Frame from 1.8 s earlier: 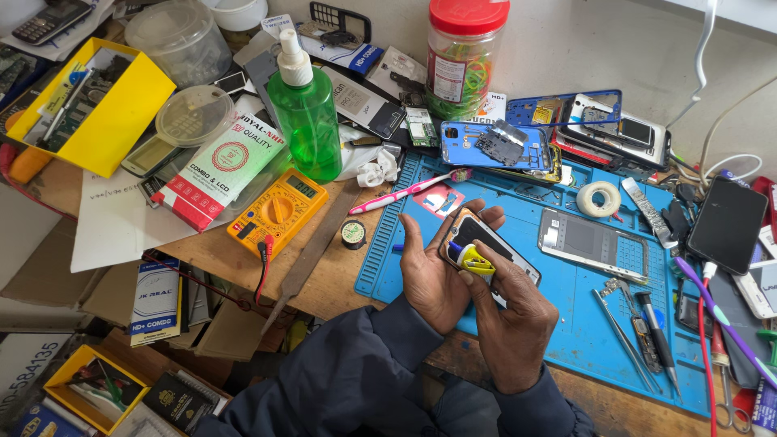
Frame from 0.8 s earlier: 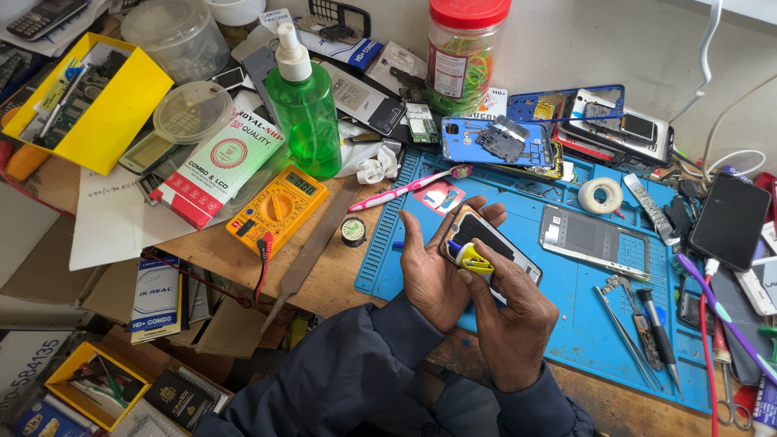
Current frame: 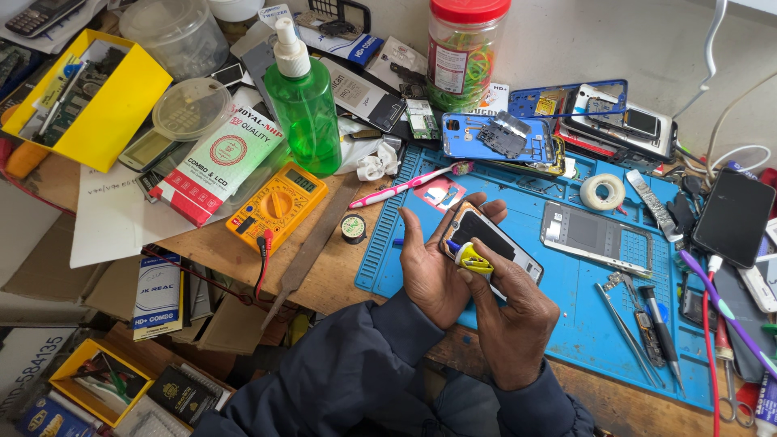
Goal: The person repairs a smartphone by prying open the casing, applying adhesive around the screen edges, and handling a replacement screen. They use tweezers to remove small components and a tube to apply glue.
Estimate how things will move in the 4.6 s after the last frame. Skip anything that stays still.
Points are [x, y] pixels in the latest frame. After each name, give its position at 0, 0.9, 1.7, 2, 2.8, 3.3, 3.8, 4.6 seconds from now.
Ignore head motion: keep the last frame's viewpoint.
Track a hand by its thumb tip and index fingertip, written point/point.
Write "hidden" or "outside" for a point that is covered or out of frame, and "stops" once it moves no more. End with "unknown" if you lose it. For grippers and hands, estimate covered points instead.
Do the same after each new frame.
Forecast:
yellow glue tube with blue nozzle: [472, 260] [470, 263] [468, 266] [469, 267] [472, 273] [475, 275] [479, 277] [484, 281]
left hand: [395, 207]/[480, 195] [394, 208]/[480, 196] [392, 207]/[483, 200] [388, 206]/[490, 201] [384, 205]/[494, 209] [385, 203]/[492, 209] stops
right hand: [464, 274]/[479, 242] [462, 277]/[476, 246] [464, 278]/[474, 250] [466, 280]/[474, 252] [464, 285]/[474, 257] [466, 286]/[476, 260] [470, 288]/[480, 262] [475, 292]/[485, 267]

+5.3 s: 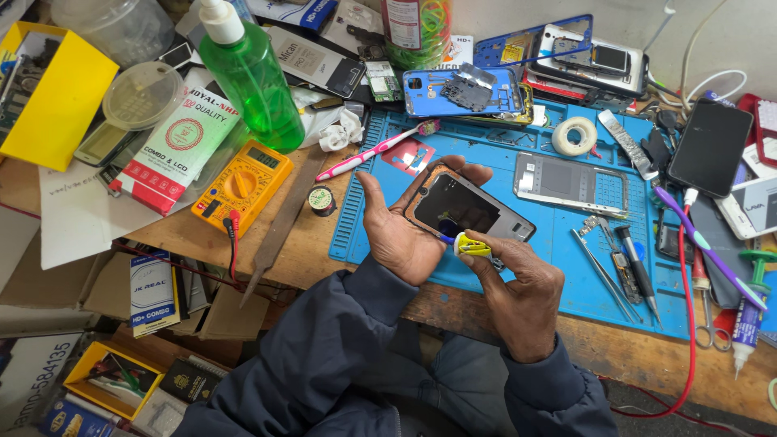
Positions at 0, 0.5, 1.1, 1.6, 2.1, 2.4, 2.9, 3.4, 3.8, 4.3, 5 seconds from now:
smartphone frame with black and silver panel: [470, 212] [470, 214] [469, 215] [469, 214] [471, 213] [470, 214] [470, 214] [473, 213] [486, 205] [493, 197] [492, 198]
yellow glue tube with blue nozzle: [472, 246] [481, 253] [490, 257] [498, 261] [508, 266] [514, 270] [523, 274] [531, 275] [525, 272] [563, 175] [518, 141]
left hand: [350, 170]/[457, 161] [350, 172]/[457, 161] [349, 170]/[455, 159] [350, 170]/[453, 160] [352, 169]/[454, 161] [351, 169]/[454, 161] [353, 168]/[454, 161] [356, 167]/[459, 158] [392, 140]/[492, 150] [404, 119]/[502, 128] [403, 119]/[500, 129]
right hand: [464, 258]/[471, 231] [473, 263]/[482, 237] [482, 267]/[491, 244] [489, 270]/[497, 250] [501, 275]/[508, 258] [507, 279]/[513, 259] [515, 283]/[521, 263] [525, 285]/[529, 266] [524, 284]/[523, 264] [548, 189]/[556, 159] [509, 155]/[513, 128]

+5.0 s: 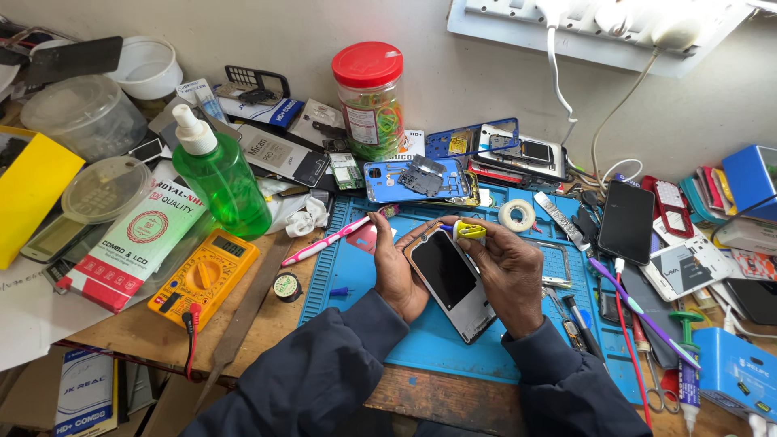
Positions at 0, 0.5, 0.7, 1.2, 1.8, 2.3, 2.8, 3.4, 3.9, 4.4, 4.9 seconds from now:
left hand: [366, 210]/[452, 218] [369, 210]/[450, 219] [367, 211]/[449, 219] [371, 211]/[453, 219] [373, 212]/[453, 219] [375, 212]/[455, 219] [374, 212]/[455, 220] [383, 216]/[454, 223] [398, 220]/[454, 224] stops

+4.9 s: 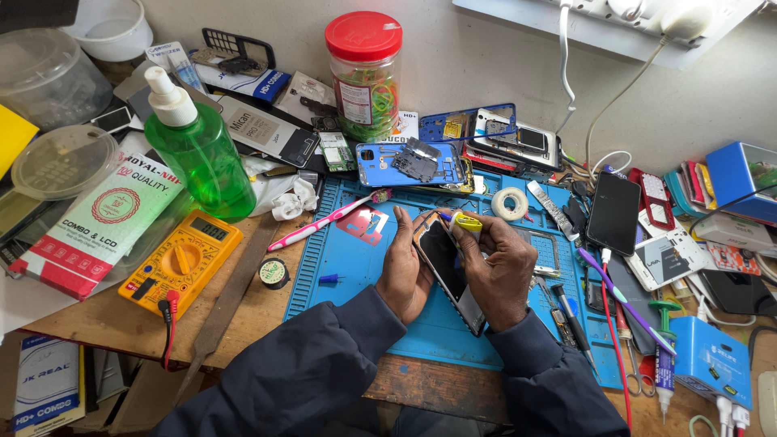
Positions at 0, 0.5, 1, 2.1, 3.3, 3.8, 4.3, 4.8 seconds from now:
yellow glue tube with blue nozzle: [465, 222] [464, 225] [463, 228] [469, 240] [488, 262] [497, 276] [502, 281] [506, 286]
right hand: [456, 229]/[463, 214] [455, 232]/[462, 217] [453, 235]/[462, 221] [461, 247]/[468, 234] [482, 269]/[488, 254] [489, 281]/[497, 267] [494, 287]/[501, 274] [498, 293]/[506, 279]

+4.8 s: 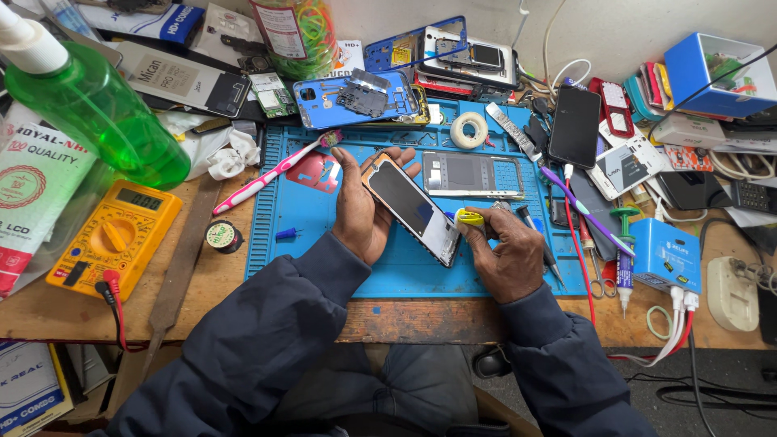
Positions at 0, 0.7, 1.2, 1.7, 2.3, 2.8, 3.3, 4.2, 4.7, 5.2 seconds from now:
smartphone frame with black and silver panel: [410, 209] [412, 209] [414, 209] [430, 212] [428, 213] [426, 215] [427, 214] [424, 215] [402, 228] [412, 231]
yellow glue tube with blue nozzle: [469, 217] [478, 226] [483, 234] [481, 243] [476, 252] [472, 261] [468, 272] [500, 284] [540, 300] [535, 317]
left hand: [335, 152]/[397, 152] [334, 151]/[399, 151] [340, 152]/[405, 150] [367, 177]/[434, 156] [367, 184]/[433, 160] [363, 184]/[432, 162] [366, 186]/[434, 161] [359, 182]/[430, 160] [345, 148]/[381, 202] [425, 258]/[418, 216]
right hand: [462, 226]/[468, 210] [469, 234]/[478, 220] [476, 241]/[483, 227] [474, 248]/[481, 235] [470, 259]/[477, 244] [465, 267]/[473, 253] [464, 278]/[470, 262] [490, 285]/[488, 278] [545, 304]/[540, 291] [564, 325]/[546, 293]

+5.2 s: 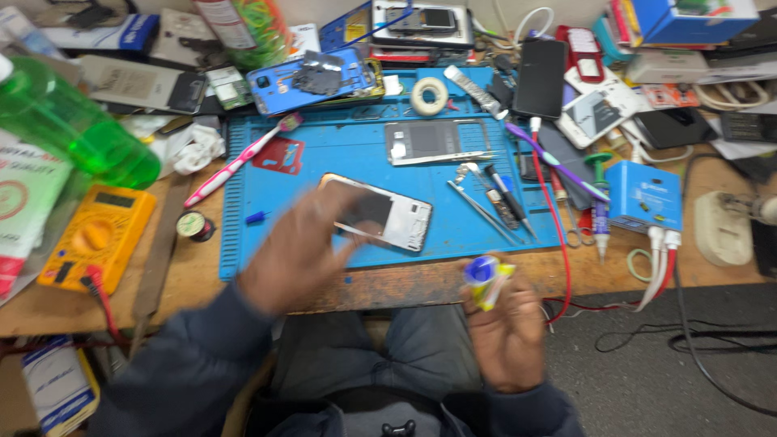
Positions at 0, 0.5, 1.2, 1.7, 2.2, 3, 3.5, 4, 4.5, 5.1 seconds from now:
yellow glue tube with blue nozzle: [488, 280] [378, 273] [234, 307] [239, 296] [250, 299] stops
small blue glue cap: [255, 218] [255, 218] [264, 228] [272, 236] [274, 245] [275, 250] [275, 252] stops
left hand: [370, 236]/[362, 197] [370, 279]/[383, 250] [210, 301]/[245, 271] [224, 294]/[254, 265] [232, 294]/[261, 266] stops
right hand: [512, 284]/[498, 256] [485, 244]/[485, 230] [259, 225]/[241, 217] [276, 246]/[273, 232] [273, 250]/[270, 235] [273, 256]/[270, 241] [276, 259]/[267, 243] [276, 261]/[267, 245] stops

